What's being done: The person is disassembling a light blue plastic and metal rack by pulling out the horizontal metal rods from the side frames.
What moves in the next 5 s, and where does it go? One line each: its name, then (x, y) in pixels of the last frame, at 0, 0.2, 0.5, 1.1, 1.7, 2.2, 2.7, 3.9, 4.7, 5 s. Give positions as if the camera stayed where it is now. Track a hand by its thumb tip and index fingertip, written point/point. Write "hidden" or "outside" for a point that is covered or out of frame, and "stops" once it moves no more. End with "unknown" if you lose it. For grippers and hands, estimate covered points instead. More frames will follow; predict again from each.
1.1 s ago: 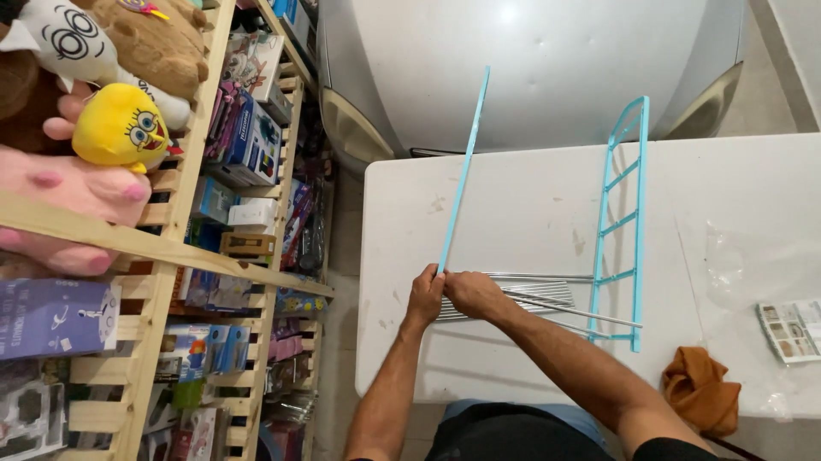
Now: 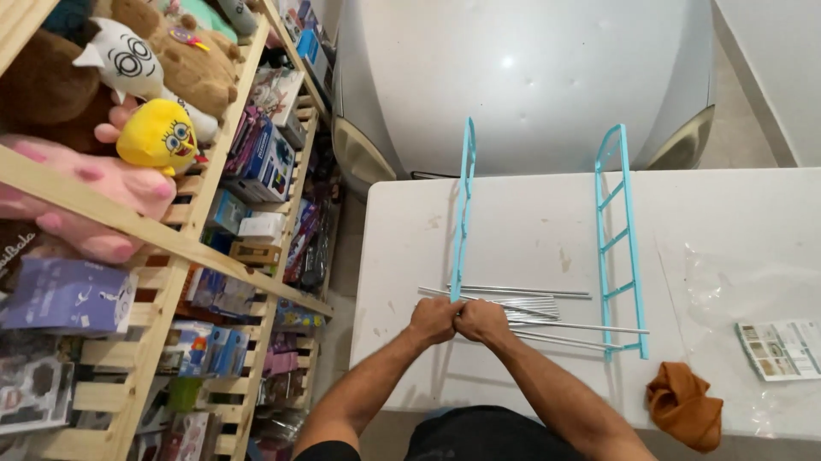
light blue plastic side frame: (463, 215) (457, 211) (458, 215) (460, 202) (457, 209) (456, 205) (454, 202) (446, 213) (443, 218) (453, 226)
light blue plastic side frame: (618, 238) (618, 238) (618, 238) (618, 238) (618, 238) (618, 238) (618, 238) (618, 238) (591, 249) (625, 270)
silver metal rod: (558, 325) (555, 323) (556, 325) (537, 325) (538, 337) (537, 327) (539, 323) (550, 312) (546, 340) (564, 361)
left hand: (455, 318)/(459, 309) (457, 322)/(459, 314) (459, 324)/(457, 316) (444, 312)/(449, 306) (443, 293)/(451, 301) (444, 288)/(447, 300) (443, 285)/(443, 300) (454, 292)/(456, 305) (458, 316)/(456, 331) (466, 349)/(462, 357)
right hand: (451, 312)/(471, 325) (455, 316)/(473, 324) (455, 318)/(474, 326) (447, 307)/(458, 317) (437, 314)/(450, 327) (443, 314)/(449, 318) (446, 308)/(451, 315) (455, 316)/(461, 317) (451, 334)/(466, 349) (462, 372)/(474, 374)

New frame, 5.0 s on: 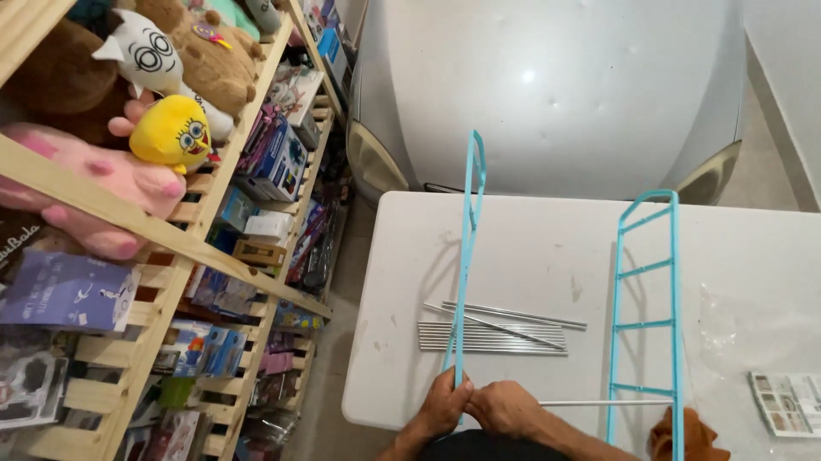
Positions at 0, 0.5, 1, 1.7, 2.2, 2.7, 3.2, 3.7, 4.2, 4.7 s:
light blue plastic side frame: (468, 256) (458, 251) (463, 247) (478, 197) (454, 189) (450, 212) (450, 212) (453, 217) (469, 215) (462, 222)
light blue plastic side frame: (645, 320) (622, 260) (629, 265) (595, 238) (590, 250) (598, 254) (587, 271) (591, 249) (582, 221) (579, 213)
silver metal rod: (571, 403) (577, 379) (578, 377) (555, 328) (477, 296) (462, 305) (446, 312) (456, 284) (460, 257) (460, 250)
silver metal rod: hidden hidden hidden hidden (468, 307) (459, 307) (447, 316) (475, 304) (481, 294) (482, 291)
left hand: (470, 381)/(465, 388) (477, 366)/(475, 376) (479, 363)/(476, 370) (484, 314)/(470, 276) (409, 259)/(410, 237) (523, 348)/(525, 345) (495, 363)/(503, 354) (541, 331)/(533, 329) (557, 293)/(542, 295) (565, 277)/(551, 285)
right hand: (464, 404)/(475, 407) (474, 396)/(479, 388) (478, 390)/(487, 385) (481, 314)/(484, 313) (553, 359)/(552, 340) (546, 361)/(544, 339) (534, 378)/(538, 349) (535, 330)/(539, 312) (556, 289)/(553, 277) (568, 275)/(566, 273)

